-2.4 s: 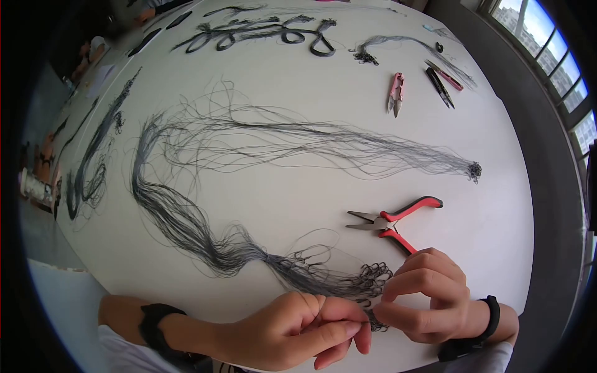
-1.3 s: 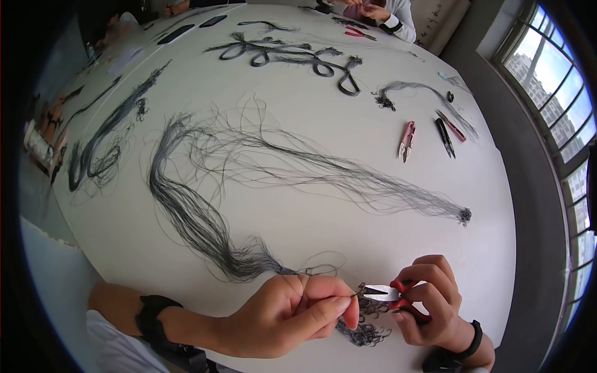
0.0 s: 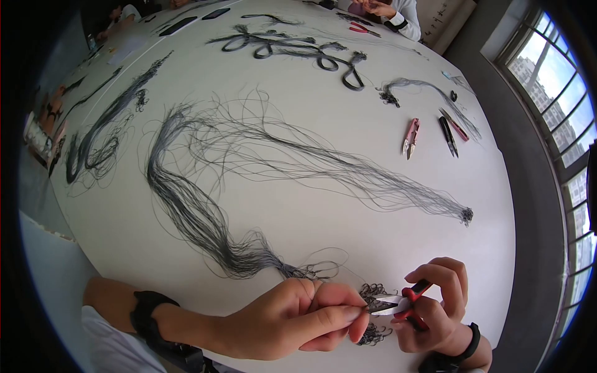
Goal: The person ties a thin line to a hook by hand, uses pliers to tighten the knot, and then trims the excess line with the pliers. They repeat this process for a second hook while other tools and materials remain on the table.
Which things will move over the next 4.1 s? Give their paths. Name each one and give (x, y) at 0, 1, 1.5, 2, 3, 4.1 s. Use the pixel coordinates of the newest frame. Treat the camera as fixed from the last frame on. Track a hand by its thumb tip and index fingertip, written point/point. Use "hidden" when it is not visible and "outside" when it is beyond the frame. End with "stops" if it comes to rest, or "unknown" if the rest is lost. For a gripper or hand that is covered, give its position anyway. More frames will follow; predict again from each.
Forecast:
red-handled pliers: (407, 303) (400, 322) (402, 321) (401, 304) (395, 261) (409, 268)
fishing hook with thin line: (366, 309) (358, 327) (363, 324) (366, 303) (368, 309) (379, 324)
left hand: (352, 310)/(363, 333) (356, 333)/(359, 350) (359, 332)/(358, 353) (357, 314)/(356, 341) (361, 313)/(356, 339) (357, 326)/(376, 323)
right hand: (391, 313)/(418, 308) (391, 321)/(406, 297) (392, 322)/(405, 300) (385, 313)/(401, 288) (392, 279)/(404, 251) (386, 333)/(377, 342)

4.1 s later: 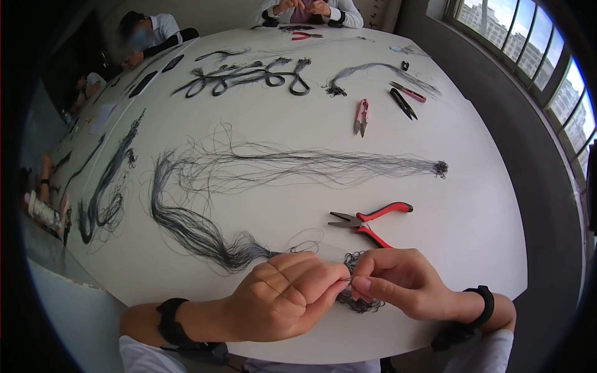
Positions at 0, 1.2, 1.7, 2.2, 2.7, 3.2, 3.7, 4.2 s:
left hand: (332, 285)/(341, 275) (334, 269)/(342, 254) (330, 280)/(339, 277) (328, 273)/(338, 267) (326, 275)/(337, 271) (326, 285)/(334, 280) (328, 280)/(339, 276) (324, 281)/(336, 274)
right hand: (359, 286)/(357, 298) (370, 273)/(364, 287) (359, 279)/(361, 276) (361, 270)/(357, 293) (362, 279)/(360, 287) (366, 284)/(362, 285) (363, 273)/(359, 294) (360, 281)/(361, 287)

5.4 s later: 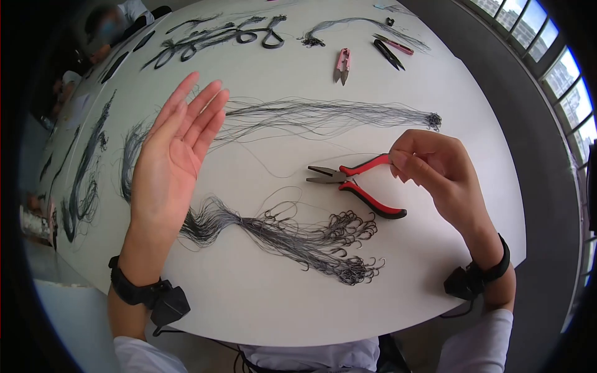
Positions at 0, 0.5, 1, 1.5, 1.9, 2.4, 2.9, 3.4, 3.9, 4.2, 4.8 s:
fishing hook with thin line: (388, 160) (429, 120) hidden hidden hidden hidden hidden hidden hidden hidden hidden
fishing hook with thin line: hidden hidden hidden (329, 220) (332, 211) (334, 204) (331, 202) (356, 192) (254, 92) (163, 15) (179, 276)
left hand: (187, 101)/(204, 85) (84, 101)/(107, 98) (266, 168)/(279, 166) (315, 224)/(304, 210) (320, 208)/(315, 195) (318, 210)/(323, 200) (322, 219)/(325, 209) (322, 222)/(322, 197) (305, 157)/(335, 213) (208, 195)/(303, 300) (123, 30)/(198, 15)
right hand: (396, 157)/(395, 170) (433, 118)/(431, 129) (438, 115)/(440, 124) (346, 214)/(350, 208) (347, 214)/(346, 210) (352, 202)/(342, 196) (359, 207)/(342, 197) (367, 195)/(364, 188) unknown

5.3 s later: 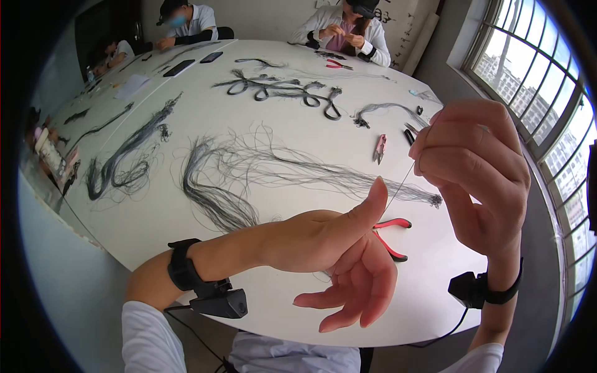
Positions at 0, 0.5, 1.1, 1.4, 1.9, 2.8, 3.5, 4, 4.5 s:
red-handled pliers: (381, 232) (381, 232) (381, 232) (381, 232) (381, 232) (377, 224) (398, 211) (389, 219) (388, 228)
fishing hook with thin line: (409, 173) (307, 203) (305, 260) (376, 233) (388, 281) (368, 229) (356, 215) (360, 231) (363, 253)
left hand: (377, 160)/(354, 324) (278, 59)/(446, 181) (284, 76)/(352, 106) (382, 195)/(357, 270) (387, 265)/(356, 333) (358, 240)/(357, 267) (349, 223)/(352, 248) (353, 240)/(354, 269) (357, 254)/(351, 280)
right hand: (421, 176)/(428, 168) (401, 147)/(392, 165) (320, 276)/(321, 275) (396, 248)/(391, 231) (403, 277)/(402, 271) (391, 246)/(399, 221) (394, 241)/(402, 228) (386, 255)/(394, 242) (386, 264)/(393, 252)

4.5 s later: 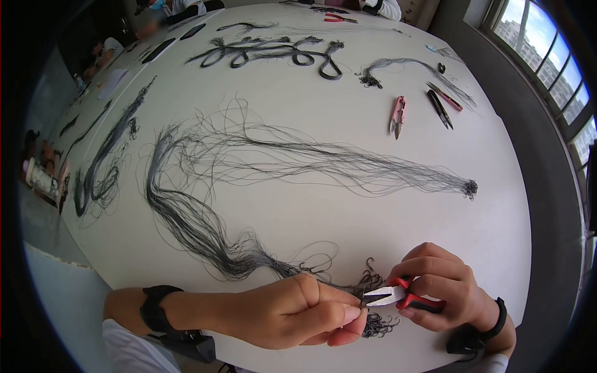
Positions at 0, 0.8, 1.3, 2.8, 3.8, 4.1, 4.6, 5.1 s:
red-handled pliers: (403, 294) (406, 287) (406, 283) (401, 287) (389, 269) (390, 269) (390, 269) (416, 226)
fishing hook with thin line: (362, 300) (362, 288) (363, 279) (362, 277) (354, 257) (354, 258) (354, 259) (343, 271)
left hand: (349, 313)/(336, 347) (343, 299)/(334, 339) (339, 288)/(337, 333) (353, 286)/(340, 336) (347, 276)/(332, 312) (345, 278)/(331, 312) (344, 282)/(330, 316) (343, 284)/(311, 325)
right hand: (397, 308)/(409, 294) (401, 304)/(415, 290) (399, 299)/(415, 285) (389, 306)/(412, 298) (390, 289)/(405, 286) (389, 289)/(406, 288) (389, 289)/(408, 288) (414, 248)/(428, 245)

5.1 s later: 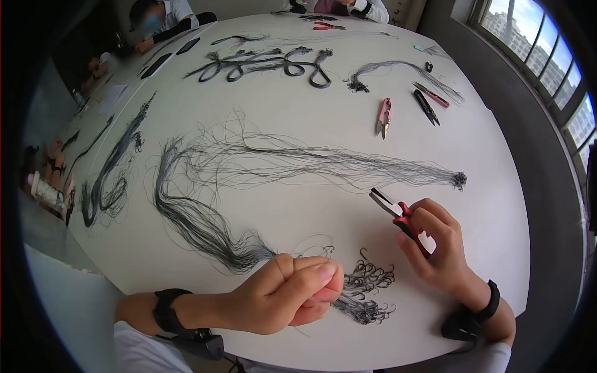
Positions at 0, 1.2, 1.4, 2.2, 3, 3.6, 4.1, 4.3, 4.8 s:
red-handled pliers: (401, 215) (385, 228) stops
fishing hook with thin line: (330, 253) (372, 312) (371, 312) (363, 310) (366, 307) (373, 298) (372, 296) (396, 254) (451, 178)
left hand: (331, 264)/(305, 302) (356, 319)/(368, 301) (354, 313)/(364, 307) (351, 313)/(356, 311) (349, 307)/(361, 300) (345, 304)/(356, 297) (345, 301)/(356, 292) (278, 188)/(334, 175) (154, 108)/(188, 108)
right hand: (402, 237)/(415, 233) (388, 319)/(379, 320) (386, 318)/(374, 321) (378, 311)/(380, 304) (380, 313)/(375, 306) (387, 306)/(381, 303) (385, 303)/(382, 300) (405, 262)/(399, 263) (454, 180)/(449, 187)

